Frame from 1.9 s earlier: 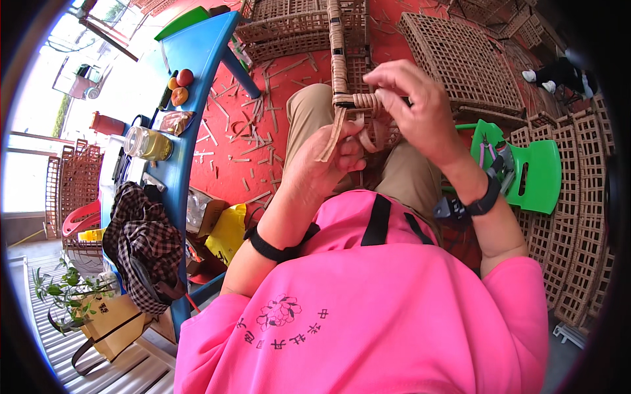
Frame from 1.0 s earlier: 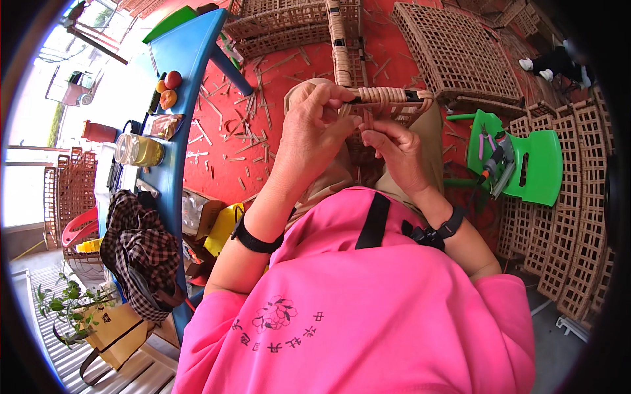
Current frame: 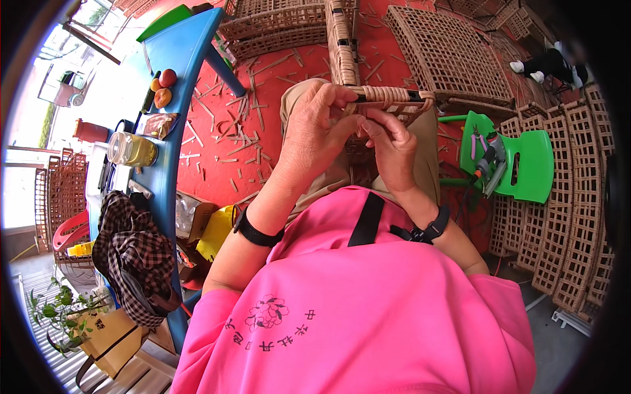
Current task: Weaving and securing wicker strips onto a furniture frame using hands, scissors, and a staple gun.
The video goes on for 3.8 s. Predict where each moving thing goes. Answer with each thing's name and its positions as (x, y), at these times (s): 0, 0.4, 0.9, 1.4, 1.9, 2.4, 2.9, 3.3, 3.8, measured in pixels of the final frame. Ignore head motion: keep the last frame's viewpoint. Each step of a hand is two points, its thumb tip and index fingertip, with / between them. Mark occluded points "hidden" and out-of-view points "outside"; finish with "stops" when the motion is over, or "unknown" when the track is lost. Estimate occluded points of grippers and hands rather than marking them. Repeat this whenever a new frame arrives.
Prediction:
woven wicker furniture frame: (353, 77) (353, 78) (363, 87) (357, 64) (355, 66) (355, 80) (353, 78) (353, 81) (356, 83)
flat wicker strip: (361, 116) (362, 118) (358, 111) (346, 151) (344, 136) (345, 72) (348, 99) (345, 87) (354, 52)
left hand: (359, 122)/(351, 101) (352, 118)/(349, 84) (341, 113)/(364, 80) (365, 100)/(359, 87) (344, 92)/(337, 89) (342, 49)/(358, 46) (310, 51)/(318, 95) (318, 54)/(324, 99) outside/(366, 23)
right hand: (366, 122)/(362, 112) (368, 127)/(365, 114) (364, 114)/(361, 108) (364, 109)/(363, 107) (364, 90)/(366, 82) (360, 88)/(373, 99) (358, 70)/(369, 82) (363, 68)/(373, 77) (372, 68)/(366, 65)

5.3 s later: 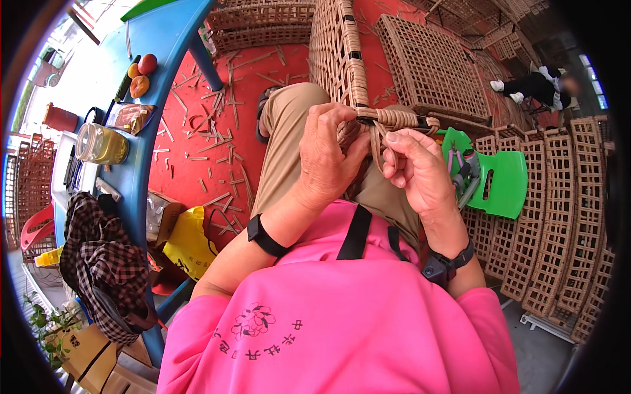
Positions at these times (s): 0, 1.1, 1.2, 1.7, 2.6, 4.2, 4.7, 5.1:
woven wicker furniture frame: (343, 79) (346, 70) (344, 62) (346, 100) (355, 95) (367, 71) (385, 70) (384, 83)
flat wicker strip: (377, 143) (341, 167) (338, 164) (341, 153) (364, 106) (345, 100) (364, 100) (365, 125)
left hand: (360, 134)/(349, 113) (349, 124)/(352, 93) (354, 98)/(361, 79) (362, 102)/(368, 97) (376, 22)/(365, 21) (369, 34)/(364, 43) (373, 35)/(370, 46) (391, 48)/(381, 51)
right hand: (394, 130)/(390, 144) (377, 113)/(373, 126) (377, 112)/(371, 126) (356, 146)/(369, 128) (367, 120)/(379, 103) (460, 137)/(471, 133) (456, 169)/(468, 179) (465, 172)/(476, 175)

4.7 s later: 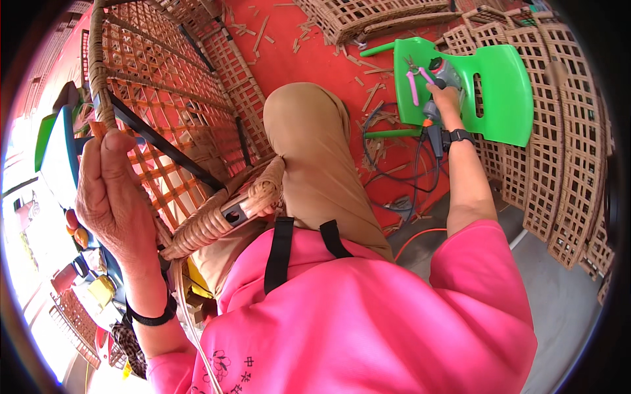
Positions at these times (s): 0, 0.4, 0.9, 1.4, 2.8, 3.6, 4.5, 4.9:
woven wicker furniture frame: (173, 128) (173, 171) (199, 179) (168, 149) (148, 151) (144, 162) (175, 187) (160, 138)
flat wicker strip: (163, 236) (180, 270) (240, 227) (290, 213) (281, 233) (278, 245) (231, 235) (168, 240)
gray pneumatic staple gun: (444, 84) (456, 82) (488, 243) (265, 341) (205, 362) (146, 366) (324, 381) (472, 121)
left hand: (108, 137)/(125, 137) (137, 119)/(139, 126) (158, 106)/(156, 110) (159, 84)/(168, 75) (133, 99)/(155, 86) (109, 114)/(145, 105) (120, 118)/(149, 103) (114, 128)/(131, 122)
right hand: (428, 87)/(450, 91) (442, 86)/(459, 82) (451, 299)/(480, 208) (297, 354)/(308, 343) (252, 361)/(262, 335) (203, 372)/(218, 372) (391, 364)/(417, 293) (458, 149)/(477, 124)

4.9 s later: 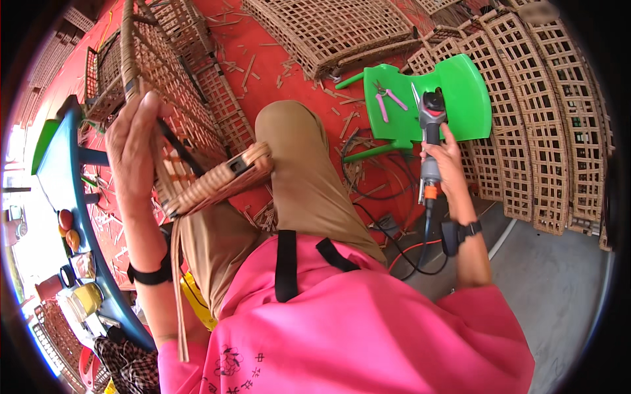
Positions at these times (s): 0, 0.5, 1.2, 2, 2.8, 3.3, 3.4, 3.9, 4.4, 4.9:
woven wicker furniture frame: (182, 118) (186, 102) (187, 141) (189, 153) stops
flat wicker strip: (173, 212) (153, 204) (178, 180) (186, 202) (224, 232) (204, 206) (203, 207) (206, 212) (236, 245) (225, 266)
gray pneumatic staple gun: (432, 118) (415, 90) (377, 133) stops
pink-handled snips: (385, 98) (385, 98) (386, 81) (331, 168) (336, 171) (196, 212) (192, 214) (189, 204) (178, 177) (378, 127)
left hand: (150, 98)/(160, 103) (135, 114)/(150, 122) (153, 96)/(171, 112) (132, 200)/(155, 190) (177, 259)/(177, 248) (136, 188)/(140, 181) (137, 193)/(141, 183) (135, 197)/(139, 187) (64, 157)/(63, 139) (200, 234)/(179, 211)
right hand: (426, 147)/(440, 125) (397, 116)/(419, 110) (387, 89)/(386, 90) (348, 171)/(340, 161) (337, 180)/(341, 138) (272, 182)/(236, 140) (266, 185)/(230, 145) (251, 174)/(234, 144) (243, 162)/(235, 113) (374, 119)/(375, 125)

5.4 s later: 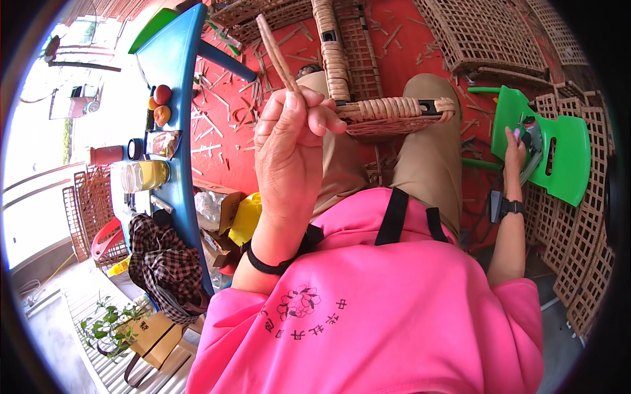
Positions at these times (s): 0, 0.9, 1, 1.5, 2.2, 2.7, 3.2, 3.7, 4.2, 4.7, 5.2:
flat wicker strip: (281, 64) (339, 57) (337, 58) (351, 55) (358, 50) (357, 49) (359, 48) (362, 41) (363, 30) hidden hidden
pink-handled snips: (518, 134) (527, 104) (534, 104) (375, 145) (341, 135) (349, 130) (336, 134) (353, 135) (365, 135) (385, 126) (515, 128)
left hand: (284, 97)/(314, 98) (346, 68)/(345, 64) (340, 66)/(342, 61) (343, 56)/(344, 54) (347, 52)/(354, 49) (347, 49)/(354, 50) (347, 48)/(356, 50) (353, 46)/(360, 50) (357, 43)/(365, 46) (278, 25)/(297, 26) (286, 107)/(291, 96)
right hand: (508, 128)/(510, 133) (531, 98)/(521, 100) (543, 112)/(520, 99) (392, 157)/(399, 169) (374, 138)/(391, 158) (374, 126)/(391, 149) (370, 134)/(386, 154) (373, 147)/(387, 160) (377, 136)/(387, 153) (395, 162)/(377, 145) (499, 123)/(503, 125)

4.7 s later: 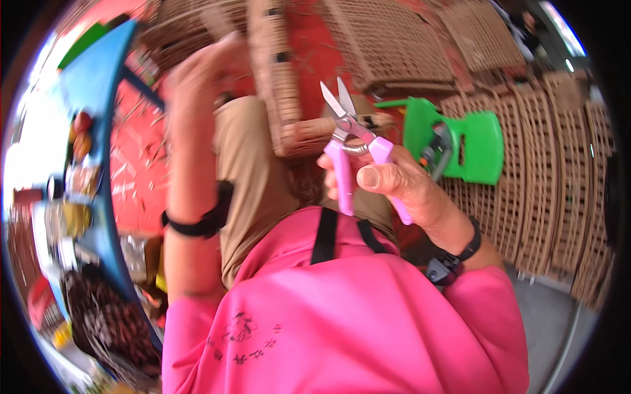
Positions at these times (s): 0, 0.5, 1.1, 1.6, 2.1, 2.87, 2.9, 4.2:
flat wicker strip: hidden hidden (238, 149) (236, 146) (221, 150) (258, 148) (258, 150) (310, 151)
gray pneumatic staple gun: (437, 150) (437, 150) (437, 150) (452, 135) (426, 135) stops
pink-handled snips: (355, 140) (427, 133) (418, 131) (414, 133) (414, 133) (414, 133) (414, 133) hidden
long metal scissors: hidden hidden hidden hidden (443, 143) (466, 158) (470, 156) (371, 124)
left hand: (227, 43)/(243, 47) (228, 130)/(231, 119) (224, 156)/(236, 147) (243, 164)/(241, 157) (225, 150)/(227, 144) (267, 165)/(271, 152) (270, 167)/(273, 152) (311, 163)/(308, 143)
right hand: (362, 171)/(327, 161) (411, 131)/(414, 132) (417, 129)/(432, 128) (425, 141)/(437, 144) (430, 135)/(432, 136) (463, 160)/(460, 161) (466, 159)/(463, 158) (411, 134)/(389, 123)

